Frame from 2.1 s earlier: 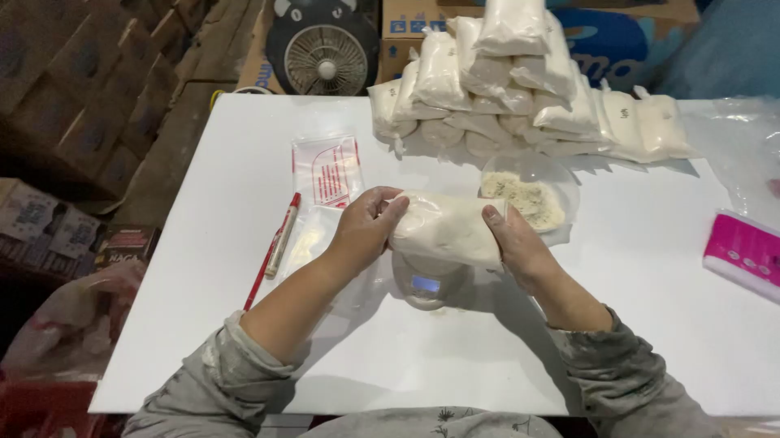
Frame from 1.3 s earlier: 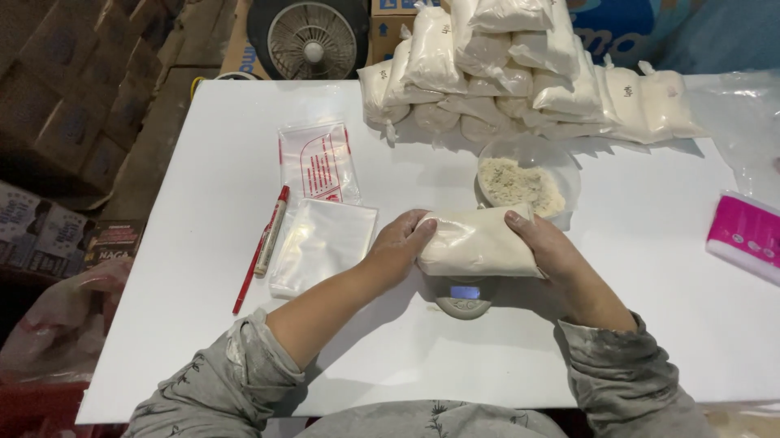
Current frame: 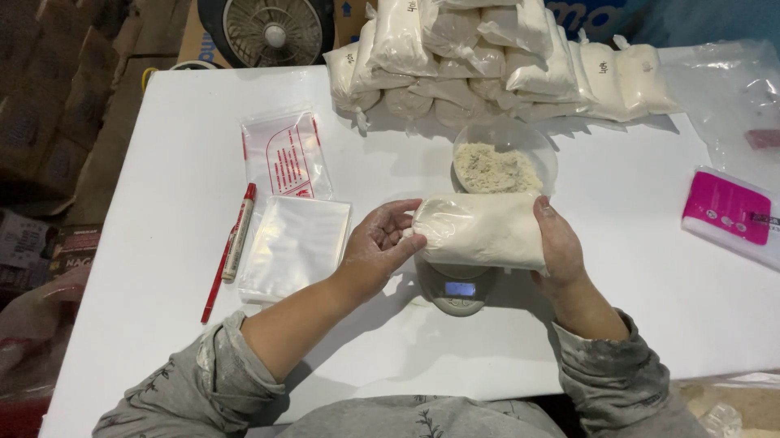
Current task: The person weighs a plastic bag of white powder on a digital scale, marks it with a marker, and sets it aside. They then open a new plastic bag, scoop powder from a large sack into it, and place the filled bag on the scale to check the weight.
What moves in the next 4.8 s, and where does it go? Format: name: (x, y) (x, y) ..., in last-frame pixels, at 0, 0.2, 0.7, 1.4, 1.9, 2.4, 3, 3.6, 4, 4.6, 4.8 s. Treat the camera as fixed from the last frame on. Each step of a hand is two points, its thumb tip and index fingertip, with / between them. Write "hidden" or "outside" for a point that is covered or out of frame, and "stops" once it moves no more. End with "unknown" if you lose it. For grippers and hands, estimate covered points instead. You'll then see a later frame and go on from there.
plastic bag of white powder: (480, 230) (480, 230) (480, 236) (453, 222) (454, 224) (458, 231) stops
left hand: (423, 240)/(416, 200) (424, 239)/(416, 199) (438, 241)/(431, 215) (403, 208)/(410, 197) (403, 209)/(416, 197) stops
right hand: (526, 228)/(540, 199) (526, 240)/(538, 200) (534, 200)/(514, 208) (534, 222)/(533, 190) (456, 297)/(491, 221) (455, 303)/(493, 224) (471, 300)/(485, 236) (495, 273)/(500, 230) (484, 280)/(495, 231) (454, 303)/(482, 233) (452, 306)/(478, 240)

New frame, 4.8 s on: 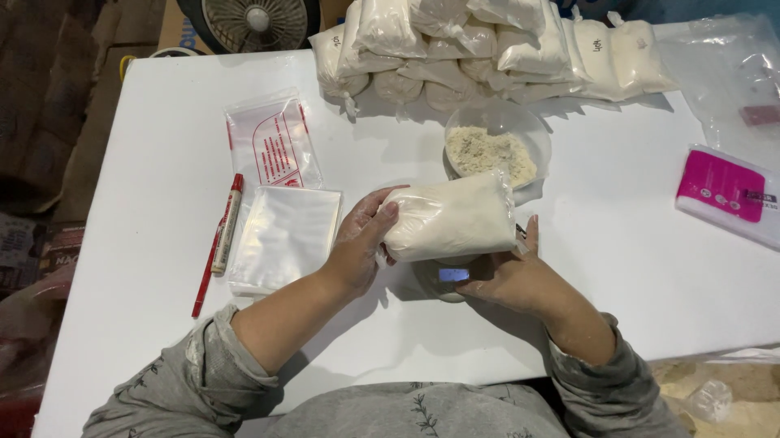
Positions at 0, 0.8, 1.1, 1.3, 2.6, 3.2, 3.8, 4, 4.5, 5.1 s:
right hand: (443, 294)/(469, 226) (485, 268)/(486, 218) (477, 268)/(484, 211) (452, 286)/(471, 210) (465, 285)/(477, 215) (448, 285)/(481, 220) (447, 285)/(475, 223) (452, 284)/(478, 231) (450, 284)/(478, 223) (446, 286)/(473, 225)

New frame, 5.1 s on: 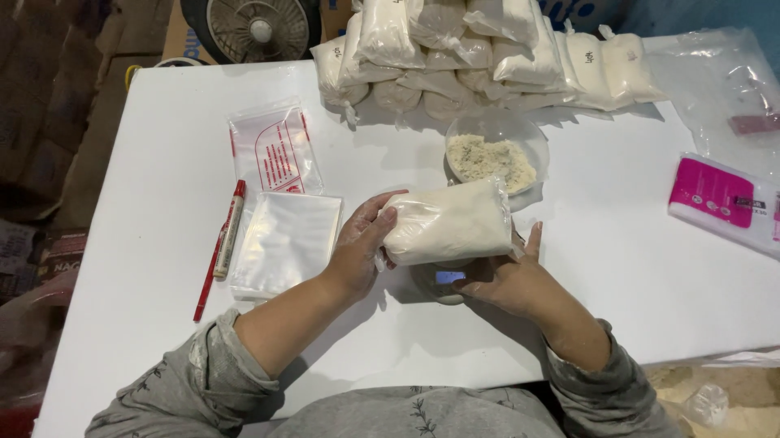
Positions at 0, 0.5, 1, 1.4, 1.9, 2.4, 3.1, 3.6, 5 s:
plastic bag of white powder: (446, 223) (436, 210) (443, 215) (445, 221) (447, 225) (443, 215) (446, 215) stops
left hand: (393, 207)/(404, 193) (379, 198)/(392, 187) (391, 202)/(405, 190) (396, 208)/(408, 195) (401, 212)/(410, 197) (387, 201)/(400, 189) (393, 202)/(404, 188) (392, 202)/(403, 189) (393, 195)/(396, 174)
right hand: (444, 289)/(470, 229) (474, 274)/(486, 249) (463, 308)/(456, 284) (477, 305)/(466, 286) (474, 318)/(452, 288) (472, 320)/(453, 289) (482, 307)/(470, 292) (474, 317)/(453, 290) (476, 322)/(460, 320)

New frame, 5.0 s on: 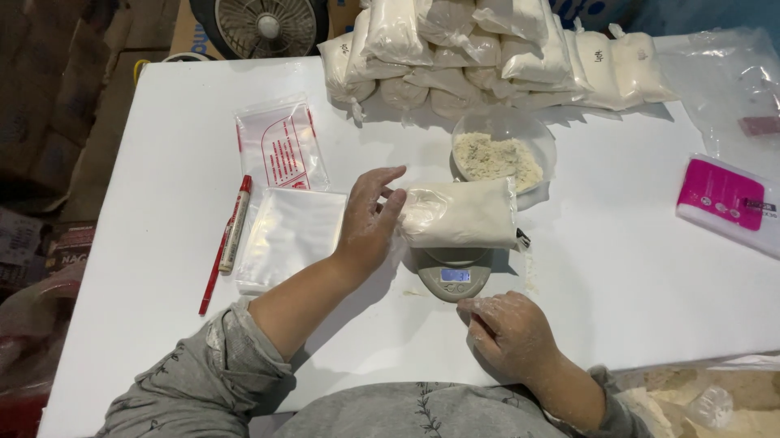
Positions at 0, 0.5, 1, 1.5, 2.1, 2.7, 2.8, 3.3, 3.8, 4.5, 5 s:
white marker with black tip: (528, 262) (528, 262) (528, 262) (528, 262) (528, 243) (582, 234) (591, 227) (503, 185) (506, 192) (516, 208) (516, 199)
black marker cap: (523, 237) (523, 237) (523, 237) (523, 237) (523, 235) (607, 277) (574, 280) (454, 219) (447, 209) (452, 217) (452, 207)
left hand: (399, 192)/(403, 171) (404, 215)/(411, 181) (407, 216)/(414, 185) (411, 218)/(419, 188) (438, 246)/(424, 187) (434, 252)/(422, 193) (434, 256)/(426, 197) (450, 230)/(449, 188) (466, 212)/(451, 207) (460, 219)/(455, 209) (459, 213)/(453, 206)
right hand: (480, 320)/(465, 318) (480, 331)/(478, 334) (476, 327)/(473, 332) (474, 329)/(473, 331) (515, 246)/(519, 225) (599, 282)/(602, 283) (572, 275)/(570, 272) (474, 199)/(470, 196) (489, 197)/(476, 197) (457, 225)/(462, 208) (495, 207)/(492, 205)

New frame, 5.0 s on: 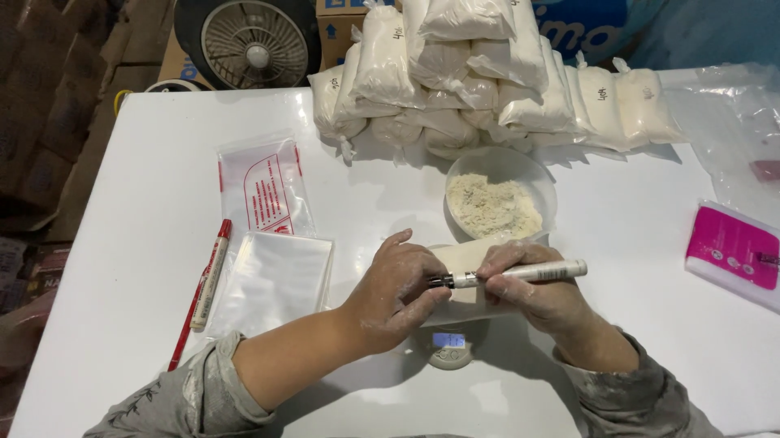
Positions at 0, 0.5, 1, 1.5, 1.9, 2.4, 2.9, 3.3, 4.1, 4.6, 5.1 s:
white marker with black tip: (512, 275) (505, 285) (533, 238) (532, 249) (506, 293) (483, 270) (505, 299) (506, 285) (477, 274) (528, 306) (547, 302)
black marker cap: (440, 281) (438, 284) (475, 243) (473, 264) (435, 291) (418, 283) (440, 300) (436, 285) (431, 282) (458, 314) (459, 307)
left hand: (447, 291)/(442, 278) (434, 273)/(457, 267) (460, 349)/(488, 297) (455, 302)/(453, 272) (464, 301)/(455, 280) (447, 290)/(441, 270) (461, 310)/(450, 293) (451, 296)/(436, 278) (442, 284)/(429, 278) (463, 325)/(435, 316) (460, 312)/(438, 334)
right hand: (488, 282)/(485, 278) (477, 297)/(472, 289) (543, 226)/(512, 230) (531, 237)/(506, 240) (473, 301)/(461, 289) (501, 268)/(497, 259) (469, 311)/(466, 291) (487, 300)/(480, 288) (550, 251)/(498, 259) (500, 295)/(498, 331) (522, 297)/(519, 325)

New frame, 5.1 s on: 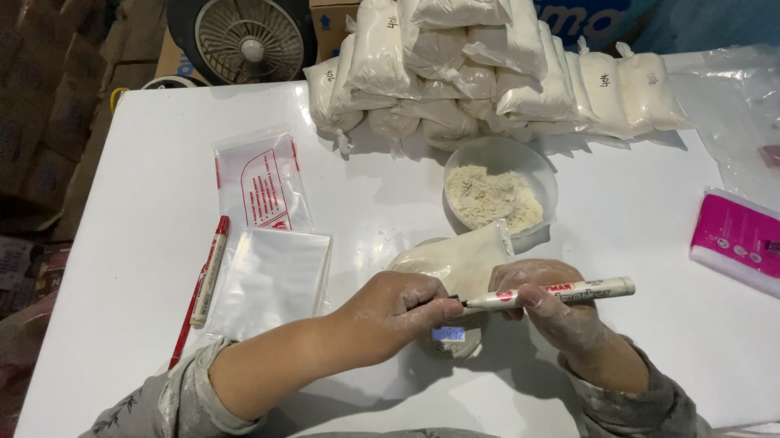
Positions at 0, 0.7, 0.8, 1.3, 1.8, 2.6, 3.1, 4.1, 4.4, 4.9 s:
white marker with black tip: (545, 294) (548, 269) (544, 268) (543, 264) (533, 278) (541, 274) (546, 271) (555, 268) (549, 273) (540, 291)
black marker cap: (453, 301) (437, 275) (437, 275) (436, 277) (437, 279) (437, 280) (437, 281) (440, 283) (446, 290) (444, 292)
left hand: (457, 306)/(436, 328) (443, 277)/(428, 288) (443, 277)/(428, 288) (441, 283)/(424, 294) (442, 288)/(423, 296) (442, 291)/(422, 297) (443, 290)/(425, 295) (447, 297)/(424, 296) (448, 301)/(426, 302) (444, 298)/(449, 283)
right hand: (519, 290)/(517, 318) (519, 268)/(511, 254) (517, 269)/(511, 255) (513, 260)/(505, 257) (503, 256)/(487, 269) (514, 253)/(497, 268) (518, 249)/(500, 266) (534, 250)/(508, 265) (556, 252)/(519, 272) (530, 273)/(498, 288)

